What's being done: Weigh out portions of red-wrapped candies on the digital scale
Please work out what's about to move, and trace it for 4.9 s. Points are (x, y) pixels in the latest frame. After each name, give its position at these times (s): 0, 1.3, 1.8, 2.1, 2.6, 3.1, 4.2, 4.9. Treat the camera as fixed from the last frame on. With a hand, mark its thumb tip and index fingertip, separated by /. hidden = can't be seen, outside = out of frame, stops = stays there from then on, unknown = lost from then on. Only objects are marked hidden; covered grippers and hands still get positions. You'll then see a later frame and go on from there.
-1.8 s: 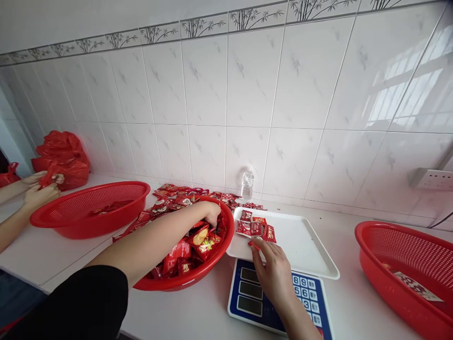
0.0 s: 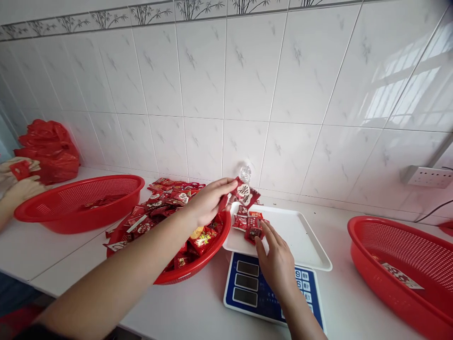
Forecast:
bunch of red candy packets: (249, 222) hidden (243, 222) (245, 220) (252, 209) (277, 207) (292, 245) (291, 245)
dark red packet with white label: (244, 194) (250, 312) (251, 313) (251, 315) (252, 316) (253, 280) hidden hidden
left hand: (238, 188)/(240, 189) (250, 307)/(254, 303) (251, 307)/(254, 304) (252, 308)/(254, 305) (253, 308)/(255, 303) (252, 266)/(254, 270) unknown

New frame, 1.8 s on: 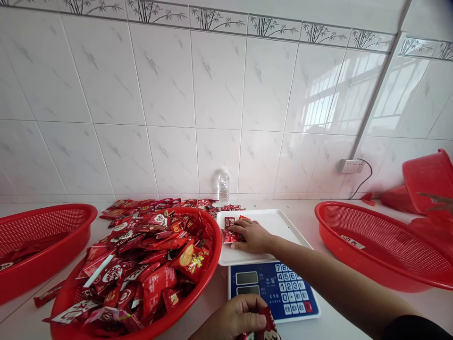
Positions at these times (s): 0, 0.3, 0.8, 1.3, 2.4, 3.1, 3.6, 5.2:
bunch of red candy packets: (235, 233) (236, 231) (242, 218) (269, 212) (295, 244) (297, 245) (352, 207) hidden
dark red packet with white label: (266, 330) (267, 332) (267, 333) (266, 292) hidden hidden (243, 232) hidden
left hand: (266, 323)/(266, 319) (268, 324)/(266, 319) (268, 324)/(267, 317) (262, 278)/(262, 281) unknown
right hand: (230, 249)/(227, 229) (234, 240)/(235, 231) (243, 211)/(247, 218) (268, 195)/(269, 205) (297, 228)/(292, 236) (300, 229)/(296, 239) (351, 201)/(351, 209) (312, 228)/(306, 216)

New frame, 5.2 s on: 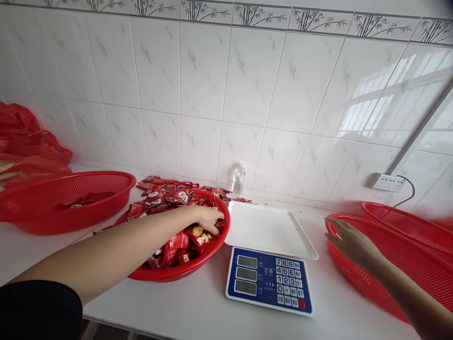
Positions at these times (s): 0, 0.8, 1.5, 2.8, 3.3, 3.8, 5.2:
small red candy with white print: hidden (242, 230) (246, 221) (254, 219) (254, 219) (254, 219) hidden
dark red candy packet with white logo: hidden (256, 224) hidden (282, 217) stops
left hand: (218, 235)/(221, 226) (224, 212)/(226, 208) unknown
right hand: (319, 231)/(316, 219) (259, 239)/(253, 220) (249, 229)/(241, 221) (248, 254)/(240, 247) (249, 254)/(242, 247) (251, 252)/(243, 246) (257, 246)/(250, 241)

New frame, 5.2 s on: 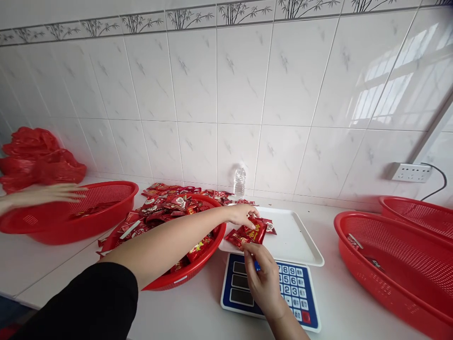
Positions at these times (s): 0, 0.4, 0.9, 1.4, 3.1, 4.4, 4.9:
large red packet with yellow lettering: (253, 231) (256, 234) (256, 234) (259, 233) (257, 228) (257, 228) (264, 227)
tiny red and white candy: hidden hidden (256, 212) (255, 220) (247, 219) stops
left hand: (254, 232)/(259, 219) (246, 217)/(250, 211) (259, 221)/(257, 215) (262, 229)/(260, 217) (204, 232)/(207, 227) (241, 244)/(249, 215) (269, 224)/(259, 213)

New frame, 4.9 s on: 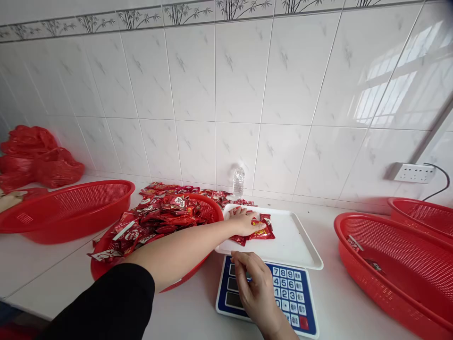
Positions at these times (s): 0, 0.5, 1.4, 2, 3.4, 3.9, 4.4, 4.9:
dark red candy packet with white logo: (266, 221) (266, 221) (268, 230) (270, 228) (273, 233) (273, 233) (260, 219) (253, 224)
large red packet with yellow lettering: (260, 230) (262, 238) (262, 238) (267, 239) (126, 188) hidden hidden hidden
small orange-red candy: hidden (249, 212) hidden hidden (265, 221) (265, 221) hidden hidden
left hand: (267, 226)/(257, 214) (261, 211)/(254, 210) (281, 228)/(269, 232) (280, 247)/(270, 225) (136, 174)/(125, 180) (112, 197)/(99, 203) (159, 180)/(161, 180) (231, 294)/(244, 283)

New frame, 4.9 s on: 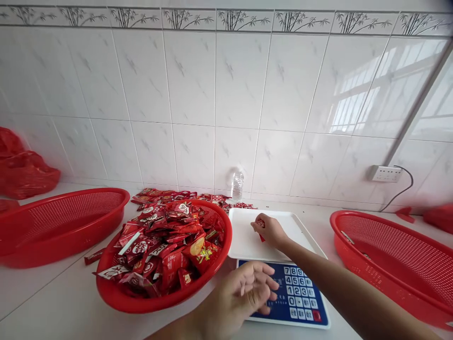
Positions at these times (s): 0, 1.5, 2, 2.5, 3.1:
dark red candy packet with white logo: (260, 227) (70, 238) hidden hidden hidden
left hand: (269, 295)/(275, 284) (84, 220)/(84, 219) (143, 186)/(142, 190) (226, 242)/(226, 230) (229, 213)/(224, 212)

